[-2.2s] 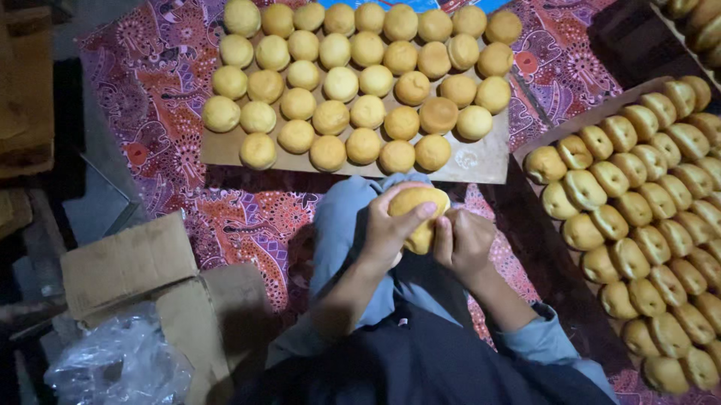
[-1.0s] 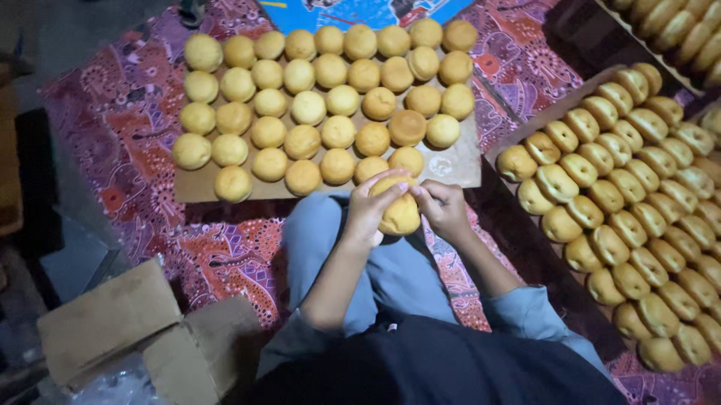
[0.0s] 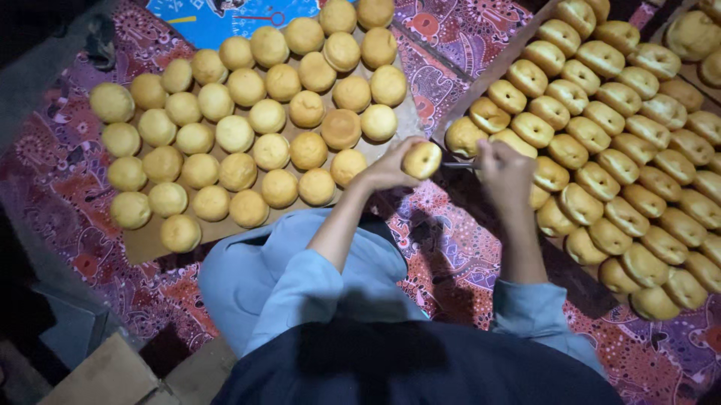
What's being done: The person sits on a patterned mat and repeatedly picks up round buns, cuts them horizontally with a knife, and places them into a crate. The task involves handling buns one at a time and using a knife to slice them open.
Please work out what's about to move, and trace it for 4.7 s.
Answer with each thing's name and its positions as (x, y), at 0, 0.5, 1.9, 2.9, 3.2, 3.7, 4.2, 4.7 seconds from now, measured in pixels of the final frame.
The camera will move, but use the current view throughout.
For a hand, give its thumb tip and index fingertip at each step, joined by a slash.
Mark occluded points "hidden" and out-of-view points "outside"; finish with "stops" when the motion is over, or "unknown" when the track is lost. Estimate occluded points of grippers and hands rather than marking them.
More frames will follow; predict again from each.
metal cone-shaped knife tool: (456, 165) (509, 212) (412, 205) hidden hidden hidden (456, 121) (443, 136)
golden round bun: (421, 160) (421, 149) (412, 148) stops
pale yellow round bun: (379, 121) (379, 121) (373, 186) (384, 185) (393, 179) (416, 142) (403, 117) (407, 121)
left hand: (420, 187)/(427, 140) (412, 166)/(423, 139) (370, 158)/(383, 146) (403, 159)/(407, 155) (403, 153)/(408, 147) (416, 116)/(420, 114) (404, 143)/(415, 108) (402, 138)/(415, 112)
right hand: (481, 143)/(484, 154) (528, 201)/(530, 207) (437, 210)/(438, 213) (415, 167)/(415, 174) (423, 155)/(424, 165) (437, 117)/(439, 130) (466, 129)/(466, 129) (397, 159)/(429, 138)

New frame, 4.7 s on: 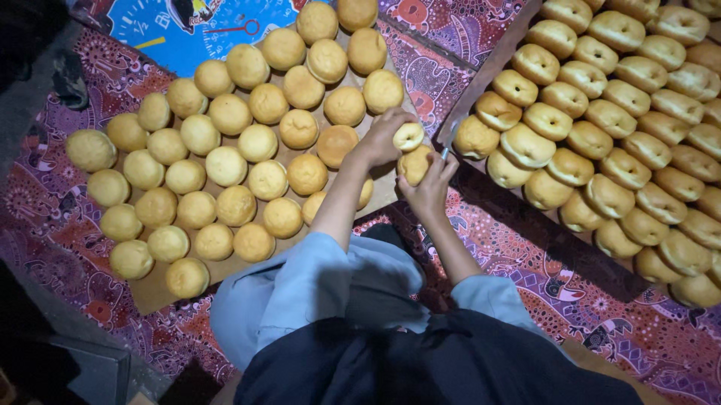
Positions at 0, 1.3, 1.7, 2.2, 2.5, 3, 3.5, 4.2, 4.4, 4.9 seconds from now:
metal cone-shaped knife tool: (447, 146) (469, 212) (521, 224) hidden hidden hidden hidden hidden (457, 73) (430, 87)
golden round bun: (383, 91) (438, 105) (444, 187) (452, 229) (447, 221) (431, 204) (412, 174) (399, 110) (380, 97) (389, 105)
left hand: (404, 150)/(415, 121) (433, 96)/(423, 68) (425, 170)/(430, 134) (463, 208)/(467, 183) (458, 197)/(464, 180) (441, 179)/(444, 165) (416, 141)/(417, 131) (409, 138)/(404, 79) (385, 124)/(386, 76) (382, 125)/(402, 92)
right hand: (401, 175)/(433, 151) (477, 217)/(478, 211) (527, 229)/(531, 225) (479, 224)/(483, 231) (484, 208)/(480, 213) (462, 184)/(460, 192) (440, 147)/(442, 156) (416, 74)/(423, 85) (462, 81)/(457, 80) (386, 142)/(414, 107)

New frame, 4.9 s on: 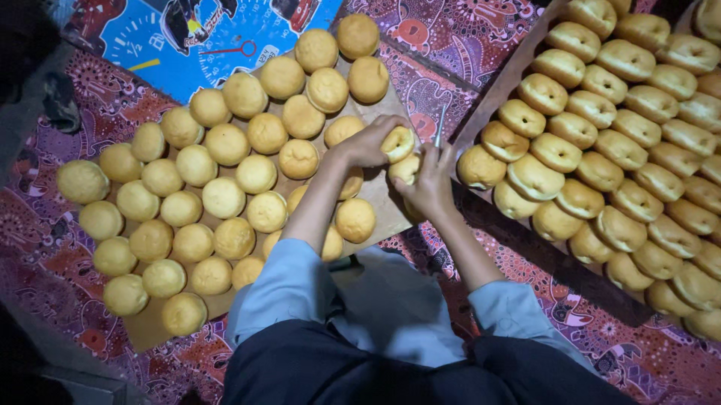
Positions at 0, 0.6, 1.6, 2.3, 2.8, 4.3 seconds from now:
metal cone-shaped knife tool: (439, 126) hidden (403, 257) (387, 239) hidden (524, 222)
golden brown round bun: (368, 80) (377, 79) (351, 208) (353, 222) (371, 215) (386, 117)
left hand: (389, 160)/(409, 127) (377, 83)/(356, 69) (327, 220)/(334, 185) (347, 222)/(353, 199) (361, 209)/(367, 192) (386, 132)/(396, 102)
right hand: (394, 180)/(422, 146) (468, 215)/(462, 209) (417, 264)/(421, 259) (398, 223)/(403, 234) (393, 234)/(395, 240) (552, 210)/(542, 225)

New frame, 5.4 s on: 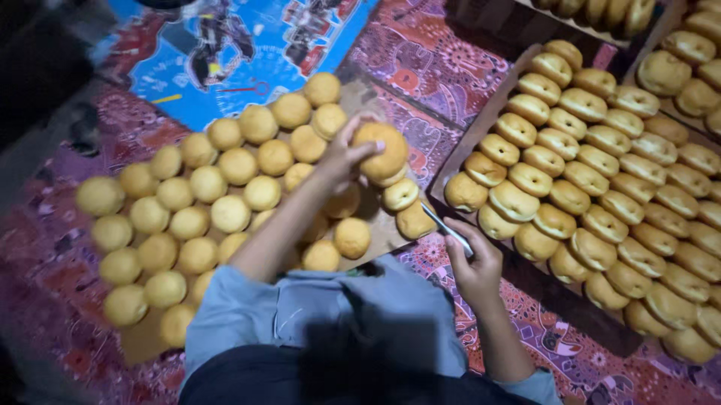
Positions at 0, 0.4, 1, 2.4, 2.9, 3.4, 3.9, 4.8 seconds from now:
metal cone-shaped knife tool: (447, 230) (393, 272) (370, 265) hidden hidden (416, 276) (374, 277) (413, 242)
golden brown round bun: (380, 150) (339, 259) (333, 272) (346, 259) (343, 258) (367, 137) (379, 125) (369, 126)
golden round bun: (353, 237) (353, 237) (353, 237) (353, 237) (353, 237) (353, 237) (353, 237) (363, 226)
left hand: (379, 150)/(375, 126) (328, 240)/(330, 218) (344, 250)/(346, 227) (346, 229)/(346, 212) (363, 248)/(350, 206) (366, 153)/(375, 117) (369, 139)/(386, 112) (364, 220)/(355, 202)
right hand: (450, 240)/(452, 223) (413, 283)/(416, 280) (376, 261)/(382, 270) (377, 225)/(380, 231) (375, 215)/(379, 221) (439, 265)/(435, 270) (375, 277)/(381, 273) (413, 243)/(414, 236)

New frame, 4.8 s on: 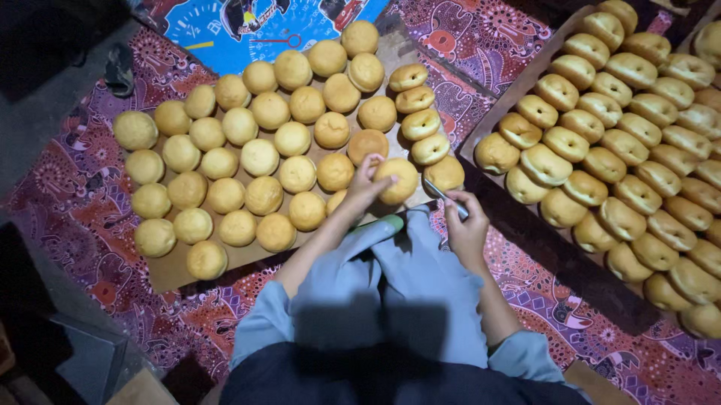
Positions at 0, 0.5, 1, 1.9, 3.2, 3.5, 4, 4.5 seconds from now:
metal cone-shaped knife tool: (446, 199) (411, 196) hidden hidden (483, 228) (484, 234) (448, 191) (358, 210)
golden round bun: (395, 181) (378, 182) (383, 194) (385, 190) (416, 194) (410, 192) (412, 177) (412, 177)
left hand: (396, 177)/(387, 159) (369, 167)/(376, 155) (387, 173)/(396, 170) (385, 172)/(386, 166) (403, 209)/(421, 181) (400, 205)/(422, 182) (459, 200)/(466, 207) (351, 214)/(371, 196)
right hand: (447, 200)/(448, 194) (418, 195)/(425, 197) (397, 176)/(404, 185) (405, 169)/(406, 176) (484, 240)/(489, 225) (487, 247)/(490, 235) (455, 223)/(467, 210) (461, 305)/(443, 285)

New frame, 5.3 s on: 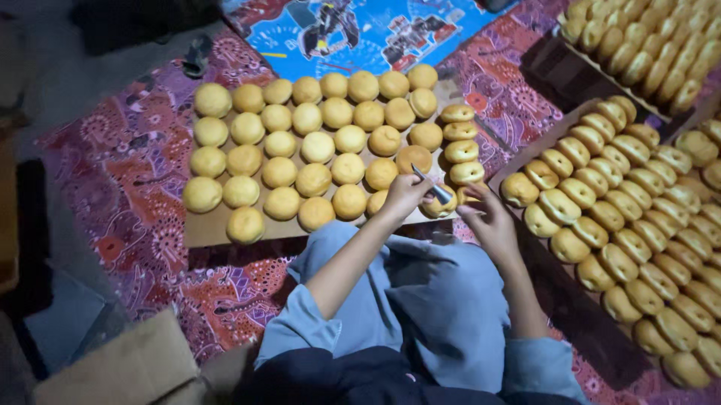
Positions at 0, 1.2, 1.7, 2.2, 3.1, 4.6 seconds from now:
metal cone-shaped knife tool: (433, 187) (487, 215) (478, 184) (471, 188) (436, 211) (442, 228)
round bun with flat brown top: (413, 161) (420, 203) (403, 204) (405, 195) (392, 196) (409, 220)
left hand: (435, 178)/(438, 187) (405, 187)/(427, 184) (364, 191)/(411, 184) (384, 189)/(400, 175) (374, 190)/(383, 178) (399, 204)/(403, 196)
right hand: (466, 213)/(468, 196) (517, 219)/(509, 215) (502, 182)/(499, 180) (487, 185)/(490, 180) (449, 214)/(456, 211) (451, 212)/(452, 223)

